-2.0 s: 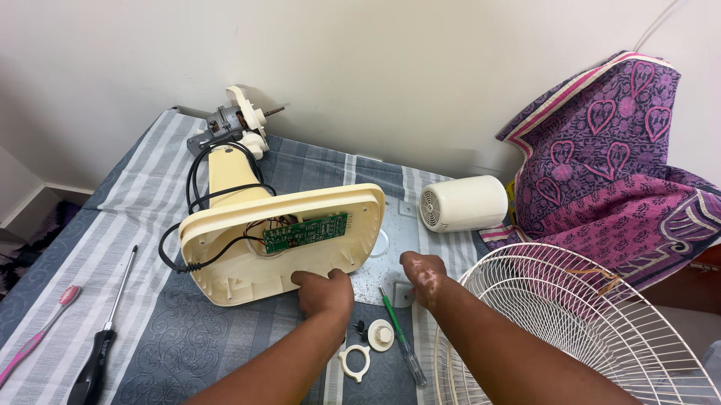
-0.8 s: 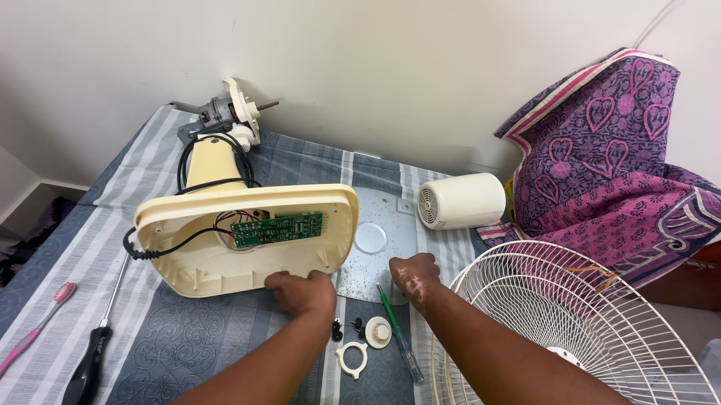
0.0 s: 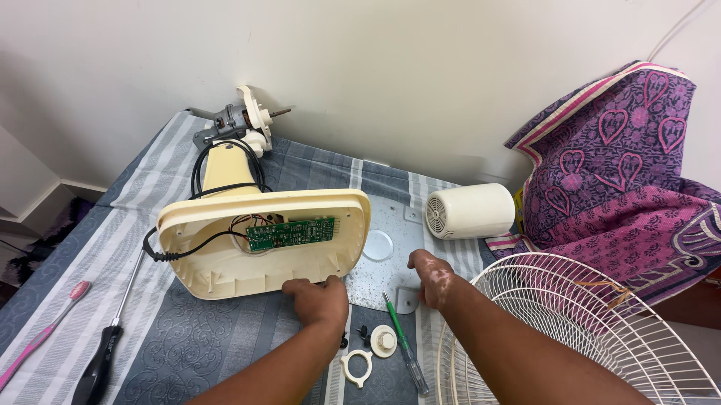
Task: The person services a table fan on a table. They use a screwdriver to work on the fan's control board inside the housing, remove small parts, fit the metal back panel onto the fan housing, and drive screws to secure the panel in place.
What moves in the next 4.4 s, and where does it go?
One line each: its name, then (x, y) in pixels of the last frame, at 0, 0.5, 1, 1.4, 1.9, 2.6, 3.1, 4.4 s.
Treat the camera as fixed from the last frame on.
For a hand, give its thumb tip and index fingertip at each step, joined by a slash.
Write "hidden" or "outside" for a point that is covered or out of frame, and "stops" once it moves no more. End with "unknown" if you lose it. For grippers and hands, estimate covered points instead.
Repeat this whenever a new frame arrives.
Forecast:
cream table fan housing with motor: (259, 228) (257, 229) (252, 232) (242, 238) (215, 237) stops
grey metal back panel: (379, 246) (380, 244) (380, 239) (380, 238) (412, 231) (433, 259) (428, 293) (246, 340)
left hand: (332, 279)/(302, 283) (333, 278)/(303, 285) (331, 278)/(307, 284) (330, 282)/(307, 288) (351, 284)/(355, 289) (372, 272)/(369, 261) (343, 297)/(348, 282) (144, 289)/(140, 280)
right hand: (410, 262)/(418, 274) (414, 261)/(422, 272) (414, 255)/(422, 268) (416, 245)/(425, 250) (455, 233)/(452, 240) (485, 268)/(480, 268) (483, 299)/(468, 299) (368, 324)/(378, 307)

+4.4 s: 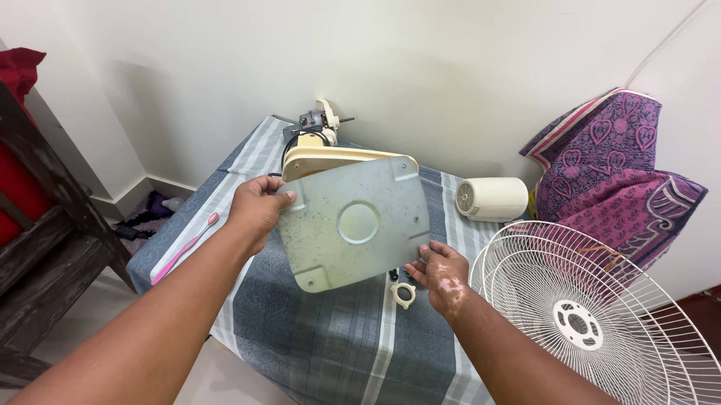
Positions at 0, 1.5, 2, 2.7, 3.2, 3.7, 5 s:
grey metal back panel: (357, 223) (357, 212) (352, 208) (351, 210) (350, 213) (349, 207) (344, 214)
left hand: (297, 191)/(292, 187) (283, 169)/(288, 153) (280, 167)/(284, 157) (284, 170)/(288, 161) (289, 180)/(290, 171) (289, 175)/(287, 167) (288, 188)/(277, 178)
right hand: (421, 247)/(427, 244) (410, 255)/(410, 251) (406, 251)/(405, 247) (401, 245)/(398, 247) (395, 247)/(393, 249) (393, 238)/(391, 240) (392, 233)/(392, 229)

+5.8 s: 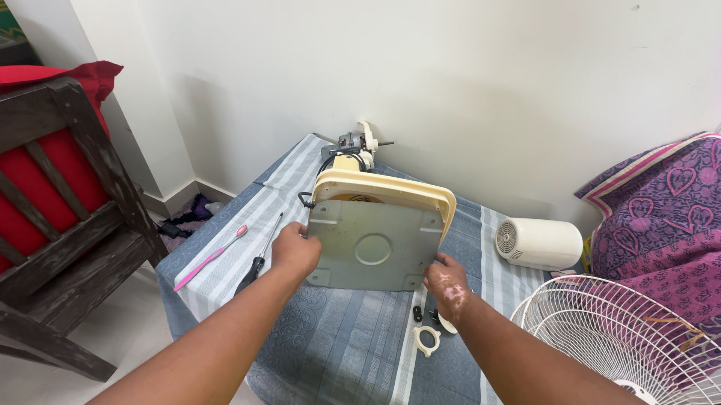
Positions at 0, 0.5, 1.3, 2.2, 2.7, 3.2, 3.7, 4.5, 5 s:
grey metal back panel: (373, 247) (378, 252) (369, 283) (364, 257) (371, 251) (374, 241) (375, 236) stops
left hand: (314, 240)/(310, 235) (305, 230)/(306, 234) (288, 268)/(295, 257) (282, 237)/(285, 239) (299, 228)/(299, 233) (303, 233)/(306, 217) (310, 228)/(309, 212) stops
right hand: (424, 269)/(427, 252) (462, 266)/(432, 264) (449, 300)/(444, 288) (458, 271)/(436, 268) (449, 266)/(437, 267) (447, 258)/(435, 258) (444, 248)/(431, 250) (445, 241)/(431, 243) (444, 241)/(431, 242)

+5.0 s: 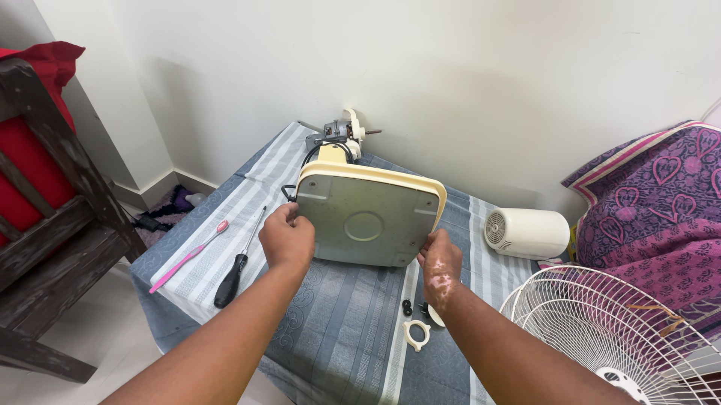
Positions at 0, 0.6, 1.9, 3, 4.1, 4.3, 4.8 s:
cream table fan housing with motor: (358, 171) (358, 169) (348, 181) stops
grey metal back panel: (364, 224) (360, 221) (365, 241) stops
left hand: (298, 219)/(294, 205) (295, 215)/(291, 199) (297, 222)/(297, 218) (291, 189)/(292, 192) (289, 192)/(285, 196) (289, 192)/(293, 193) (282, 186)/(285, 190)
right hand: (435, 234)/(421, 235) (432, 231)/(420, 234) (416, 251)/(427, 247) (431, 260)/(424, 259) stops

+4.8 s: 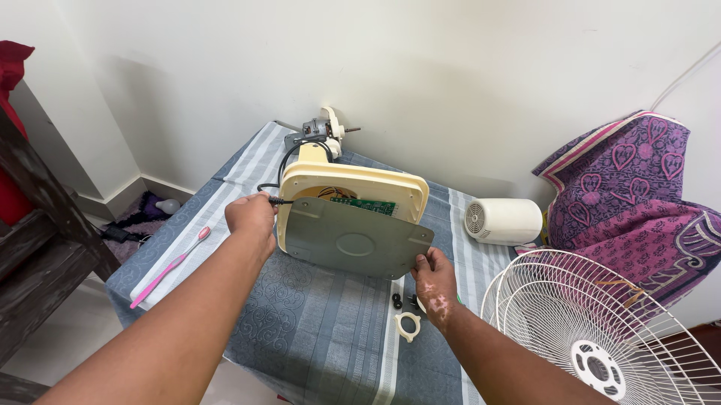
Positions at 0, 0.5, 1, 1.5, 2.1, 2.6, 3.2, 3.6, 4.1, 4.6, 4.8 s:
black power cord: (276, 200) (269, 203) (266, 203) (264, 198) (261, 198) (261, 199) (258, 196) (259, 196) (262, 195) stops
left hand: (267, 190)/(270, 194) (260, 195)/(260, 192) (254, 188)/(258, 192) (255, 185)/(256, 195) (251, 184)/(253, 194) (248, 180)/(259, 183) (267, 198)/(268, 186) (270, 198)/(275, 187) (270, 198)/(277, 191) (270, 205)/(276, 194) (275, 204)/(280, 198)

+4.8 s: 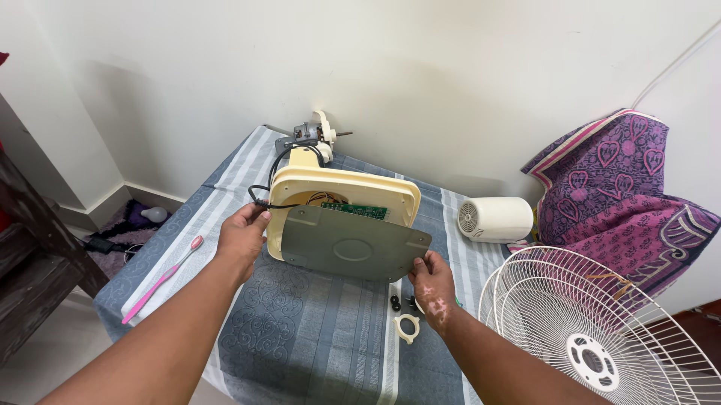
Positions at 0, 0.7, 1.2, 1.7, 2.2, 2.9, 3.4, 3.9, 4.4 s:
cream table fan housing with motor: (335, 189) (335, 189) (335, 189) (335, 189) (335, 189) (335, 189) (352, 181) stops
grey metal back panel: (353, 246) (354, 247) (353, 245) (353, 243) (360, 236) (353, 230) stops
left hand: (271, 210)/(276, 204) (284, 250)/(284, 237) (287, 248)/(280, 231) (293, 244)/(284, 230) (295, 236)/(287, 220) (291, 232)/(286, 217) (295, 231)/(282, 220) (294, 230)/(282, 217) (300, 223)/(283, 217)
right hand: (416, 257)/(408, 255) (418, 255)/(411, 252) (416, 251)/(415, 251) (420, 257)/(416, 252) (429, 252)/(422, 243) (423, 243)/(414, 235) (421, 237)/(415, 230) (418, 236)/(414, 231) (408, 223)/(414, 232)

